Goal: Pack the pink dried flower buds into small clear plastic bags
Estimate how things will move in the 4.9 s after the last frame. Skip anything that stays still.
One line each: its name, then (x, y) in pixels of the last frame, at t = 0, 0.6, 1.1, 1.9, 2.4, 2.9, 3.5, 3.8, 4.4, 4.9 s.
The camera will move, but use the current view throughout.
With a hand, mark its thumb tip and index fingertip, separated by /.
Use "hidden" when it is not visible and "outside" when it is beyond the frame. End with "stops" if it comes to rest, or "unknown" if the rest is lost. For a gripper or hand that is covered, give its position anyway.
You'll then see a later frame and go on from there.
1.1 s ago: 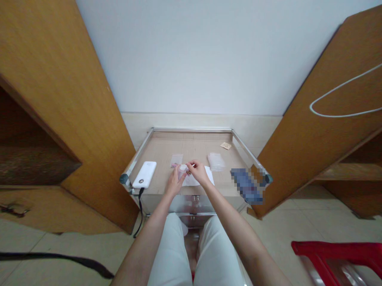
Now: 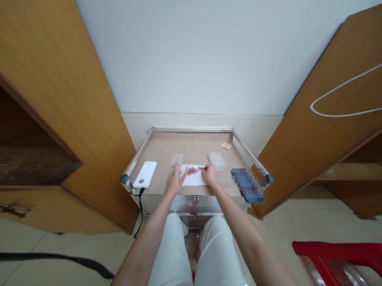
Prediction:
small clear plastic bag: (183, 170) (182, 170) (183, 171) (188, 169) (189, 169) stops
pink dried flower bud: (204, 168) (191, 162) hidden hidden hidden hidden hidden hidden hidden hidden
left hand: (185, 174)/(181, 165) (185, 174)/(181, 165) (184, 173)/(179, 165) (183, 162)/(184, 162) (185, 161)/(186, 162) (189, 164)/(189, 166) stops
right hand: (204, 169)/(202, 170) (191, 163)/(191, 164) (188, 169)/(187, 169) (194, 162)/(195, 166) (195, 161)/(194, 164) (195, 164)/(195, 167) (193, 166)/(192, 169) (191, 168)/(190, 170) (193, 167)/(192, 170) (195, 167)/(194, 171)

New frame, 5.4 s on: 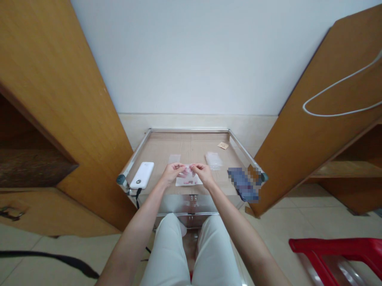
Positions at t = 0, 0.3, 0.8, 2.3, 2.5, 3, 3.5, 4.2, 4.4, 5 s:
small clear plastic bag: (186, 172) (187, 172) (187, 173) (188, 168) (187, 167) (174, 159) stops
small clear plastic bag: hidden hidden hidden hidden hidden hidden hidden (211, 159) (211, 158) (224, 148)
left hand: (187, 167)/(187, 169) (187, 167)/(186, 168) (190, 168)/(187, 169) (186, 170)/(185, 164) (185, 172)/(180, 169) (172, 161)/(172, 155) unknown
right hand: (191, 166)/(190, 169) (189, 167)/(188, 168) (188, 167)/(187, 169) (195, 163)/(190, 164) (194, 161)/(190, 162) (200, 167)/(198, 167) (199, 168)/(196, 168) (212, 161)/(215, 157) (211, 162)/(214, 159) (222, 149)/(221, 148)

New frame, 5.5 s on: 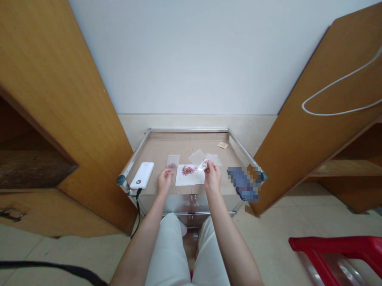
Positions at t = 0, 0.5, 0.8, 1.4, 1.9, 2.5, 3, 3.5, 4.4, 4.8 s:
small clear plastic bag: (200, 160) (191, 173) (187, 173) (185, 172) (184, 174) (185, 173) (180, 171) stops
left hand: (171, 171)/(171, 171) (186, 166)/(182, 167) (183, 169)/(178, 168) (178, 171)/(181, 171) (181, 169)/(183, 172) (181, 172)/(181, 175) (182, 171)/(183, 172) (185, 180)/(185, 165) (182, 168)/(178, 161) (184, 170)/(178, 163)
right hand: (209, 161)/(207, 161) (201, 169)/(202, 170) (197, 173)/(199, 173) (190, 170)/(189, 169) (187, 174)/(186, 172) (189, 169)/(189, 171) (183, 173)/(178, 170) (182, 174)/(181, 168) (189, 173)/(187, 175) (199, 168)/(197, 167)

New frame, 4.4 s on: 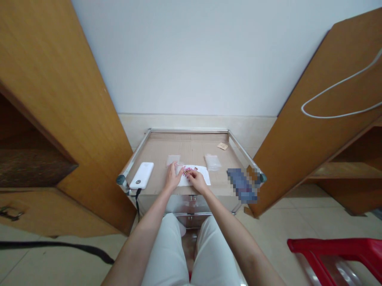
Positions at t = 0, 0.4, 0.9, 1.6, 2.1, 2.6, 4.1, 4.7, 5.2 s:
right hand: (189, 174)/(186, 176) (198, 169)/(197, 167) (197, 169)/(197, 171) (196, 166)/(197, 166) (187, 161)/(186, 163) (197, 169)/(193, 169) (197, 171)/(194, 171) (186, 162)/(186, 164) (195, 171)/(193, 172)

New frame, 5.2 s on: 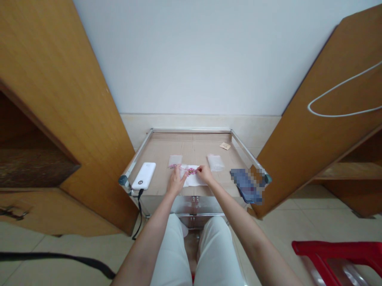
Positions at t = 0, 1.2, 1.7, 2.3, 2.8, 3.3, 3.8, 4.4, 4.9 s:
pink dried flower bud: hidden hidden hidden hidden (199, 169) (200, 169) (200, 169) (192, 162) hidden
right hand: (198, 171)/(195, 172) (187, 162)/(187, 166) (197, 172)/(195, 173) (194, 163)/(194, 163) (201, 165)/(199, 165) (200, 169)/(199, 170) (200, 168)/(199, 170) (192, 162)/(193, 164) (189, 168)/(188, 169)

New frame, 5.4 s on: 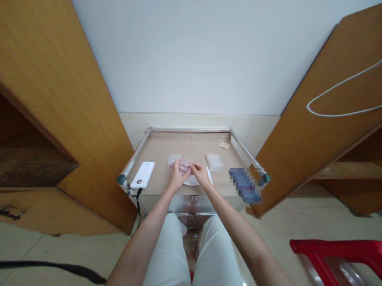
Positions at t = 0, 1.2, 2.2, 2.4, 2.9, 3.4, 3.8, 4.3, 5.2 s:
small clear plastic bag: (185, 168) (188, 178) (188, 180) (188, 181) (188, 183) (188, 185) (189, 187) (188, 182) (188, 178)
left hand: (189, 170)/(181, 160) (186, 168)/(184, 170) (187, 172)/(187, 171) (187, 172)/(187, 172) (189, 173)/(188, 173) (190, 175)/(189, 175) (191, 175)/(189, 176) (189, 172)/(188, 173) (185, 169)/(183, 170)
right hand: (190, 165)/(187, 165) (194, 170)/(193, 174) (193, 170)/(192, 176) (192, 171)/(191, 176) (191, 173)/(191, 176) (190, 175)/(188, 176) (190, 176)/(189, 177) (192, 172)/(192, 176) (193, 169)/(191, 172)

